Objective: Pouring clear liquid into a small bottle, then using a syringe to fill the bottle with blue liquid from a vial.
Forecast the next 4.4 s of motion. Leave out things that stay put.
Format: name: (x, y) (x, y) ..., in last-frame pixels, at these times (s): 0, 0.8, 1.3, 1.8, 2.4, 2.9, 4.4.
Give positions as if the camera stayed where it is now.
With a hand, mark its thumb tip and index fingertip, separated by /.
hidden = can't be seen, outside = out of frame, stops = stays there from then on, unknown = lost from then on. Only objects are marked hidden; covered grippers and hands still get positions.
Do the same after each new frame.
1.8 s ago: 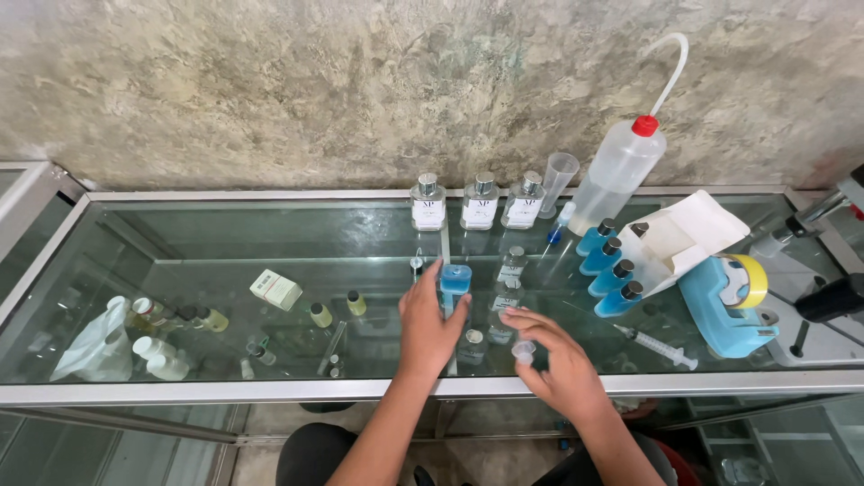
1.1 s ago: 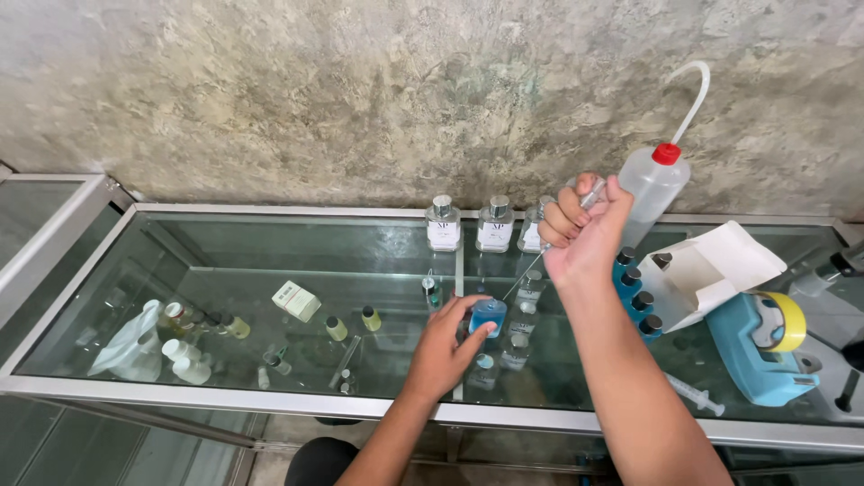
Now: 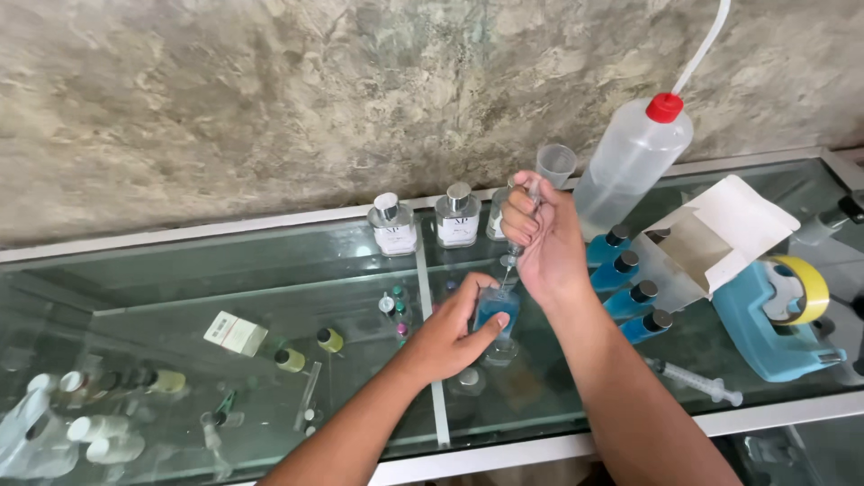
left hand: (503, 316)/(497, 297) (499, 332)/(497, 303) (498, 335)/(497, 303) (498, 330)/(495, 303) (493, 328)/(492, 301) (495, 327)/(492, 301) (501, 328)/(497, 302)
right hand: (540, 187)/(521, 185) (550, 187)/(539, 194) (552, 183)/(527, 179) (548, 182)/(526, 185) (550, 181)/(517, 178) (551, 180)/(522, 179) (542, 171)/(521, 188)

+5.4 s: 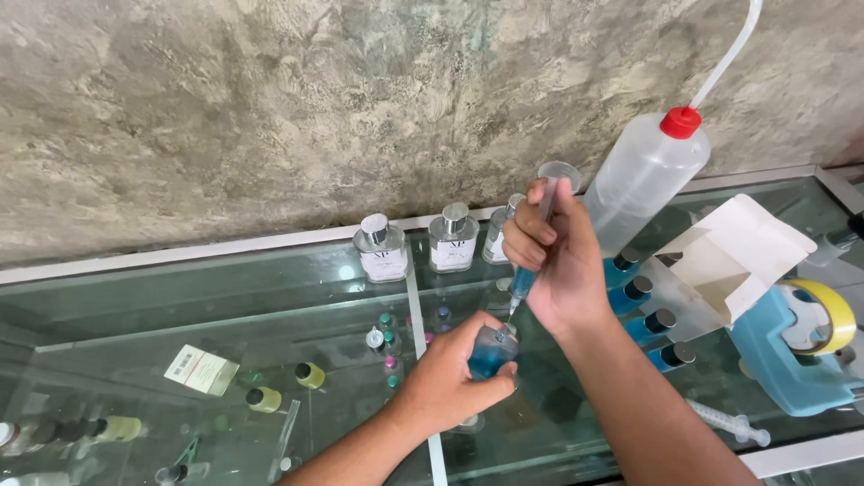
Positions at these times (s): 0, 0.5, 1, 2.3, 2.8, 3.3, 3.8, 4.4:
clear plastic syringe with needle: (535, 250) (537, 250) (543, 250) (547, 245) (565, 247) (547, 249) (563, 247) (565, 253)
right hand: (563, 186)/(535, 207) (565, 185)/(547, 208) (584, 191)/(556, 200) (589, 180)/(557, 182) (617, 176)/(587, 183) (589, 182)/(570, 137) (627, 177)/(606, 172) (642, 179)/(579, 152)

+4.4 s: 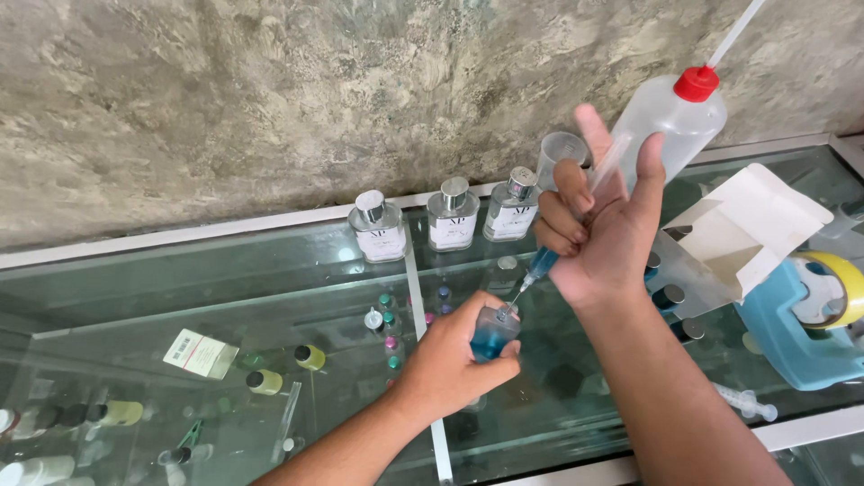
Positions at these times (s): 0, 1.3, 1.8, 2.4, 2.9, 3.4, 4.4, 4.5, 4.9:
clear plastic syringe with needle: (570, 225) (579, 222) (566, 230) (569, 231) (567, 231) (565, 234) (507, 227) (510, 228) (527, 218)
right hand: (654, 143)/(586, 117) (623, 155)/(606, 186) (602, 170)/(592, 175) (606, 175)/(599, 165) (600, 183)/(600, 163) (602, 183)/(601, 156) (532, 175)/(492, 155) (532, 177)/(499, 154) (547, 164)/(531, 157)

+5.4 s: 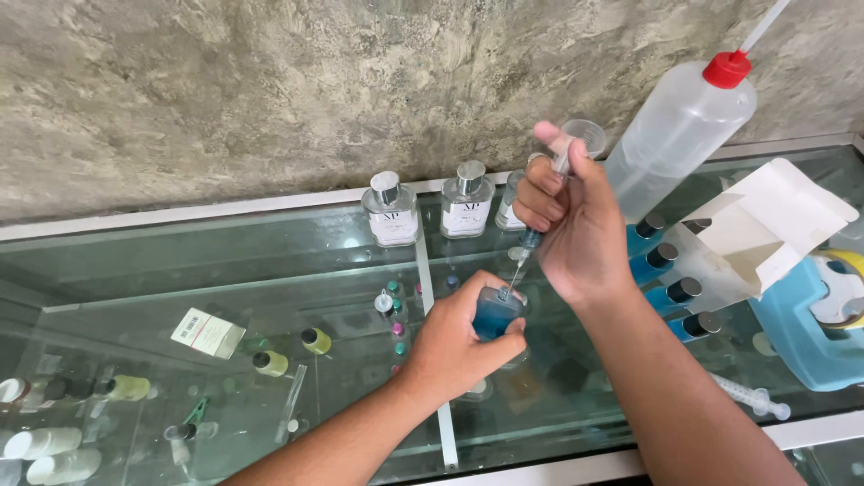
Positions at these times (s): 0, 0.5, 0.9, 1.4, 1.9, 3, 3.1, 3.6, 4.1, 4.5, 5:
clear plastic syringe with needle: (545, 205) (548, 207) (548, 207) (555, 209) (559, 211) (569, 212) (569, 212) (574, 209) (580, 207) (569, 204) (581, 208)
right hand: (573, 147)/(538, 132) (571, 148)/(553, 154) (580, 148)/(540, 134) (588, 142)/(573, 144) (602, 146)/(571, 139) (608, 136)/(593, 144) (610, 134)/(595, 141) (618, 130)/(597, 132) (638, 124)/(607, 119) (610, 133)/(628, 87) (646, 129)/(625, 121)

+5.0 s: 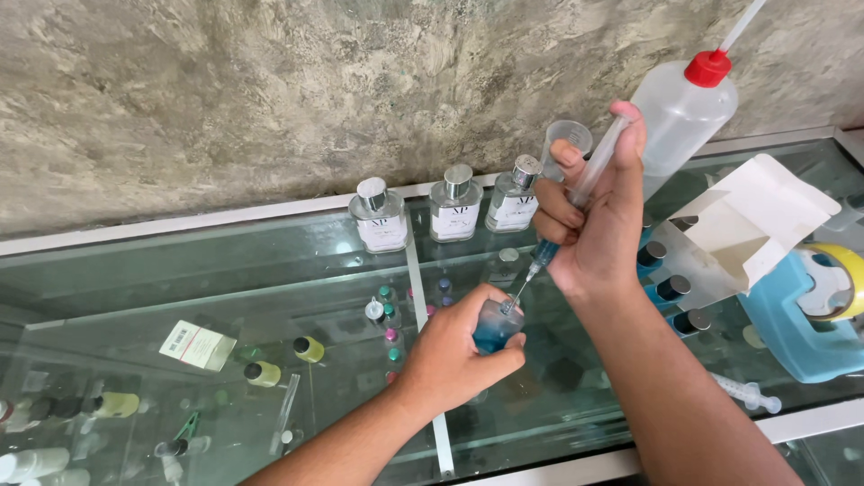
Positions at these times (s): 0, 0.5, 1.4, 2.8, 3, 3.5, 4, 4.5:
clear plastic syringe with needle: (568, 211) (569, 213) (573, 221) (571, 227) (571, 225) (570, 222) (548, 214) (525, 211)
right hand: (630, 131)/(609, 122) (647, 128)/(606, 123) (627, 139)/(600, 158) (607, 165)/(593, 143) (604, 168)/(594, 142) (595, 175)/(598, 139) (589, 177)/(573, 141) (543, 155)/(525, 149)

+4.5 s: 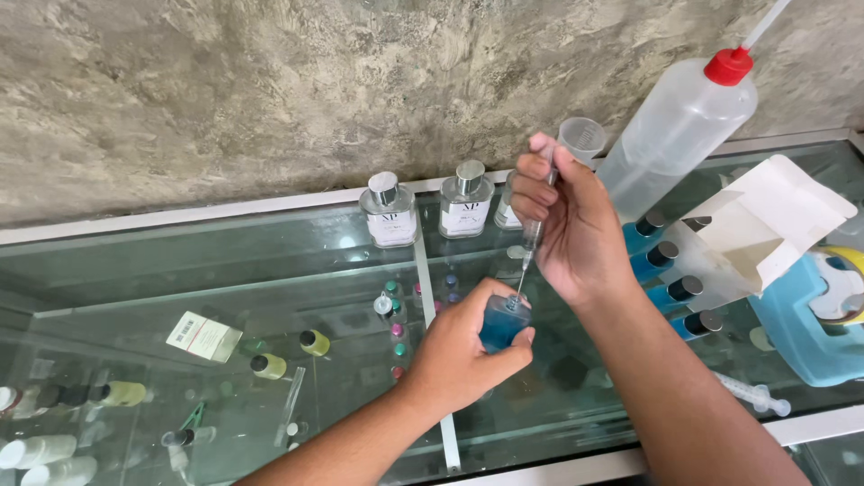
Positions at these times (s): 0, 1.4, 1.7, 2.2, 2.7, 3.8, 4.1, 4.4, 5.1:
clear plastic syringe with needle: (539, 208) (562, 211) (561, 209) (569, 212) (574, 206) (575, 207) (577, 207) (579, 206) (572, 201)
right hand: (558, 152)/(540, 145) (600, 137)/(572, 132) (596, 149)/(565, 144) (609, 144)/(594, 161) (618, 142)/(592, 132) (622, 133)/(602, 126) (625, 130)/(607, 124) (631, 128)/(608, 117) (625, 124)/(590, 90)

